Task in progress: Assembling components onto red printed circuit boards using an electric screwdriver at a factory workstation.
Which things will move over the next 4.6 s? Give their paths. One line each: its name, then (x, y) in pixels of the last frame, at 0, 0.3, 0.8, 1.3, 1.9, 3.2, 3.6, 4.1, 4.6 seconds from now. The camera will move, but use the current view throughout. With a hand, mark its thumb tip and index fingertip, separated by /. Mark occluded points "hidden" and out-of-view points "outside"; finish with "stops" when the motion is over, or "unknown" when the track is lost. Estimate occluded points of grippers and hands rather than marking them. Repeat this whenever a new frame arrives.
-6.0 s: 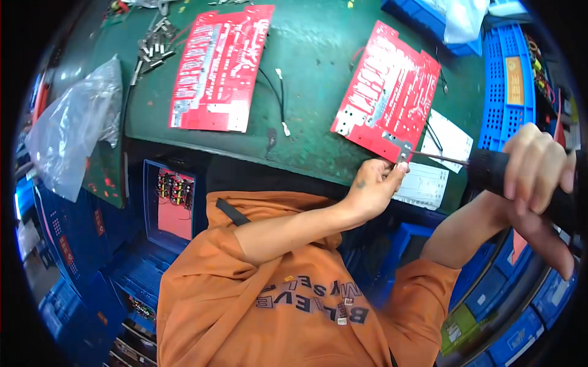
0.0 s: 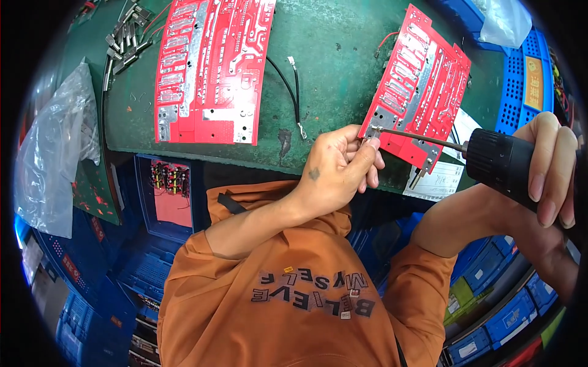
black electric screwdriver: (510, 163) (507, 159) (493, 146) (531, 197) (553, 245) (532, 236) (522, 266) (505, 285) (505, 272)
left hand: (377, 140)/(384, 146) (378, 141)/(387, 139) (377, 140)/(387, 138) (378, 138)/(385, 140) (310, 172)/(305, 141) (132, 62)/(124, 52) (141, 61)/(132, 56) (349, 73)/(332, 58) (311, 158)/(320, 149)

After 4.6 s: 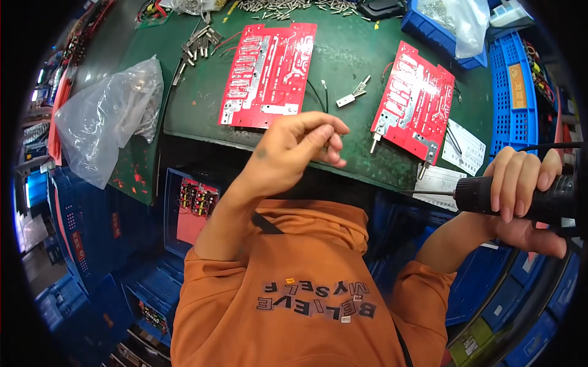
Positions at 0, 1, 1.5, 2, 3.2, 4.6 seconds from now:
black electric screwdriver: (505, 196) (508, 184) (508, 185) (503, 169) (514, 171) (505, 165)
red circuit board: (269, 75) (269, 75) (269, 75) (269, 75) (269, 75) (318, 87)
metal terminal pin: (346, 100) (346, 100) (346, 100) (346, 100) (360, 116) hidden
small silver screw: hidden (367, 169) (369, 170) (372, 156) (385, 150) (365, 152)
left hand: (335, 139)/(342, 138) (355, 169)/(365, 157) (358, 167)/(365, 165) (359, 150)/(374, 150) (345, 126)/(345, 117) (318, 129)/(320, 146)

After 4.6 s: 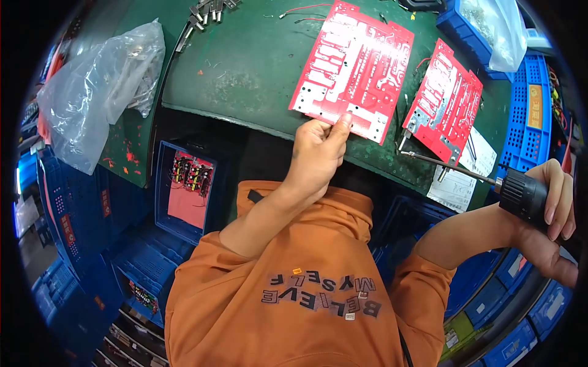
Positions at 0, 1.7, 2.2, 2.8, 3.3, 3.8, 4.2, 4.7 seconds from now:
black electric screwdriver: (533, 199) hidden hidden (501, 145) (495, 138) (478, 124) (471, 120) (472, 121)
small silver screw: (405, 153) hidden hidden (382, 126) (380, 125) (373, 118) stops
left hand: (349, 116)/(349, 135) (381, 142)/(385, 150) (381, 142)/(387, 153) (382, 143)/(388, 156) (382, 145)/(388, 155) (384, 142)/(386, 165) stops

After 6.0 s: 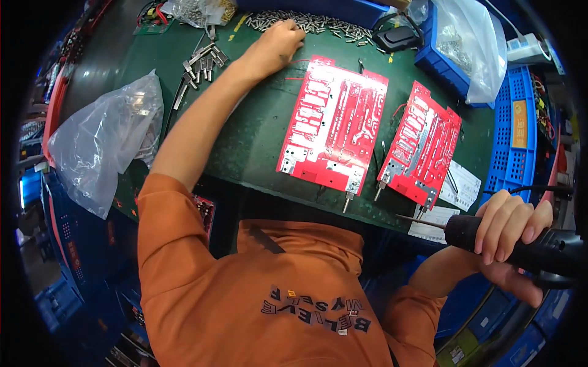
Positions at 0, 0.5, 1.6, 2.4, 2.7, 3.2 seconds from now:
black electric screwdriver: (496, 239) (494, 254) (497, 274) (492, 249) (483, 247) (468, 252)
small silver screw: hidden hidden hidden (210, 144) (280, 197) (307, 213)
left hand: (298, 43)/(301, 35) (290, 29)/(297, 27) (392, 107)/(379, 100) (218, 147)/(229, 129) (284, 199)/(292, 178) (308, 220)/(318, 202)
right hand: (515, 312)/(532, 229) (511, 326)/(528, 249) (500, 332)/(519, 269) (522, 308)/(532, 239) (537, 320)/(544, 235) (539, 321)/(536, 258)

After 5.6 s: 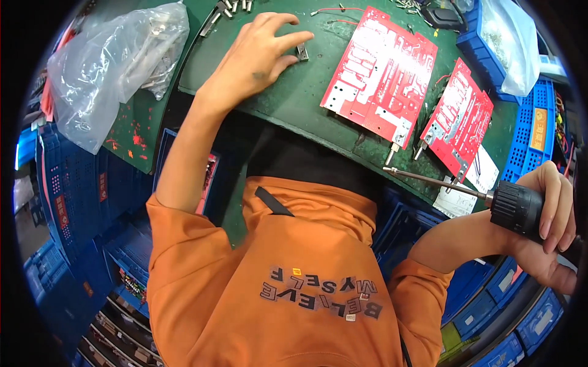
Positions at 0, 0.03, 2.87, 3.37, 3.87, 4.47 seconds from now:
black electric screwdriver: (527, 211) (525, 209) hidden (465, 112) (439, 99) (438, 105)
metal terminal pin: (391, 153) (391, 153) (405, 155) stops
metal terminal pin: (302, 50) (302, 50) (356, 133) stops
small silver screw: (390, 170) (388, 169) hidden (341, 113) (330, 108) (336, 111)
left hand: (289, 53)/(302, 36) (292, 51)/(307, 36) (357, 132)/(366, 128) stops

